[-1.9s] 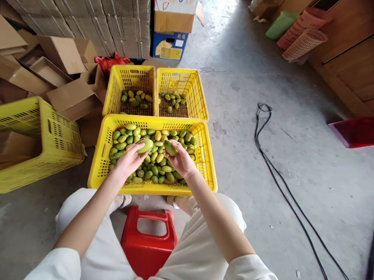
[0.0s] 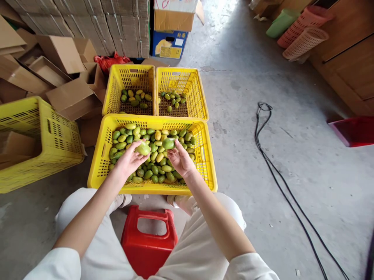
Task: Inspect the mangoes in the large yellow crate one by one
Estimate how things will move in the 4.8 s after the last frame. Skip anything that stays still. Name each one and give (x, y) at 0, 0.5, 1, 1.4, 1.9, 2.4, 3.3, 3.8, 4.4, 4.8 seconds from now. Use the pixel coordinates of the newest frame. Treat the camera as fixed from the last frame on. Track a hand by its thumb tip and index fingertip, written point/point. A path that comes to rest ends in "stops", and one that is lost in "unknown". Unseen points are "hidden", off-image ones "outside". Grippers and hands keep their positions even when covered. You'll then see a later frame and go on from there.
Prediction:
darker green mango: (168, 144) (179, 145) (176, 148) (173, 148) (174, 147) (178, 149) (178, 149) (178, 149) (174, 151) (171, 152)
right hand: (172, 138)/(173, 142) (182, 136)/(177, 140) (178, 134)/(174, 145) (172, 140)/(175, 141) (178, 142)/(176, 138) (178, 140)/(173, 140) (179, 134)/(176, 143) (181, 135)/(174, 143) (178, 134)/(170, 142) (175, 141)/(167, 143)

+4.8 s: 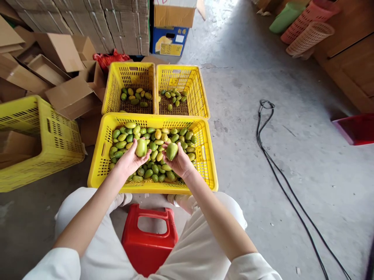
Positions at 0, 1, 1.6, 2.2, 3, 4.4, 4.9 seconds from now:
light green mango: (141, 148) (145, 153) (145, 150) (147, 157) (149, 150) (141, 149) (147, 149)
darker green mango: (171, 151) (174, 150) (166, 140) (168, 149) (171, 147) (177, 151) (176, 149)
left hand: (140, 136)/(143, 138) (145, 146)/(149, 143) (141, 141)/(147, 139) (147, 149)/(150, 147) (153, 158)/(150, 142) (143, 140)/(142, 140) (144, 144)/(148, 142)
right hand: (175, 140)/(167, 142) (178, 140)/(168, 143) (167, 143)/(170, 136) (171, 154)/(174, 145) (172, 143)/(174, 138) (175, 141)/(179, 141) (177, 140)/(180, 141)

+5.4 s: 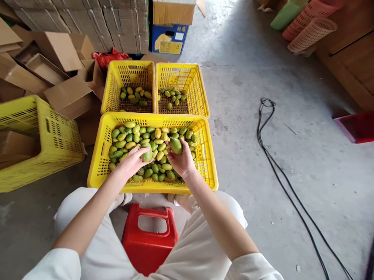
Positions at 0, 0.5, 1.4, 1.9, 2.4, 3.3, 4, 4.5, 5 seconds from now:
darker green mango: (176, 145) (172, 147) (171, 147) (168, 147) (173, 150) (171, 151) (170, 148) (163, 146) (166, 149)
left hand: (150, 148)/(147, 147) (141, 143)/(148, 143) (144, 144)/(148, 144) (147, 144)/(145, 139) (149, 145)/(147, 141) (146, 145)/(145, 139) (149, 142)/(151, 141) (156, 151)/(153, 139) (147, 139)/(152, 137)
right hand: (176, 136)/(173, 139) (173, 137)/(172, 138) (174, 135)/(171, 139) (171, 135)/(168, 139) (172, 139)/(175, 142) (168, 141)/(173, 141) (166, 139)/(168, 140) stops

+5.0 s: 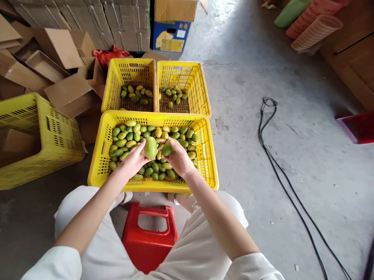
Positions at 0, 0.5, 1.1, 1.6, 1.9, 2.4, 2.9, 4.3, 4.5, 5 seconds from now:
light green mango: (150, 148) (148, 152) (148, 149) (145, 150) (144, 151) (145, 145) (142, 148) (138, 151) stops
darker green mango: (167, 148) (167, 146) (169, 150) (180, 148) (178, 146) (178, 142) (181, 151) (177, 152) (175, 150) (174, 146)
left hand: (148, 138)/(152, 136) (148, 143)/(149, 142) (153, 149)/(148, 144) (145, 141)/(148, 135) (145, 137)/(150, 139) (146, 139)/(143, 139) (145, 141)/(145, 136) (140, 138)/(142, 141) (136, 136)/(139, 140) (135, 142)/(140, 138)
right hand: (168, 139)/(167, 140) (171, 137)/(169, 138) (174, 144)/(176, 146) (179, 138)/(175, 133) (178, 138)/(174, 137) (180, 136)/(176, 138) (180, 135)/(182, 140) (173, 137)/(176, 142) (175, 138)/(176, 139) (175, 139)/(175, 134)

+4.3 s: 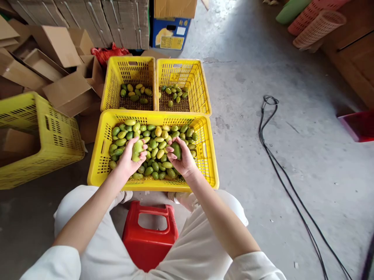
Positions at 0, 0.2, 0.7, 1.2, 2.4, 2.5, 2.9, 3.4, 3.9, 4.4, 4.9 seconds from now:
light green mango: (137, 150) (138, 148) (136, 149) (137, 148) (136, 145) (136, 143) (143, 142) (146, 144) (144, 144) (147, 144) (148, 146)
darker green mango: (176, 151) (175, 149) (173, 145) (175, 147) (172, 149) (171, 149) (174, 146) (170, 143) (172, 143) (169, 138) (172, 143)
left hand: (140, 137)/(141, 140) (135, 135)/(138, 139) (135, 141)/(140, 137) (138, 137)/(137, 137) (140, 137)/(134, 133) (138, 134)/(139, 132) (139, 135)/(146, 134) (141, 138)/(149, 134) (147, 140)/(147, 132) (145, 138)/(147, 135) (145, 139)/(152, 141)
right hand: (173, 136)/(176, 141) (175, 137)/(176, 138) (175, 137)/(175, 133) (176, 135)/(173, 140) (174, 134)/(170, 140) (173, 134)/(169, 140) (174, 133)/(171, 140) (174, 135)/(172, 133) (173, 134)/(170, 138) (172, 135)/(174, 134) (174, 135)/(175, 131)

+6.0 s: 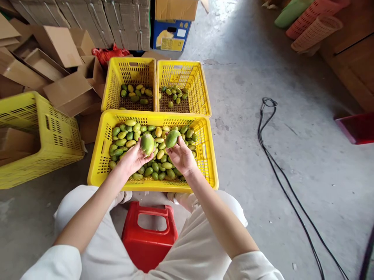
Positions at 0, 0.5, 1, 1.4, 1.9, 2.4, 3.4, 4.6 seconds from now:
left hand: (143, 137)/(149, 138) (144, 138)/(148, 134) (150, 143)/(151, 136) (147, 141)/(150, 135) (144, 139)/(147, 134) (139, 134)/(141, 132) (147, 139)/(148, 138) (149, 141)/(152, 139)
right hand: (175, 136)/(174, 134) (175, 134)/(173, 131) (175, 135)/(175, 136) (175, 137)/(174, 134) (179, 135)/(180, 126) (181, 132)/(178, 128) (178, 134)/(178, 136) (173, 133)/(169, 137)

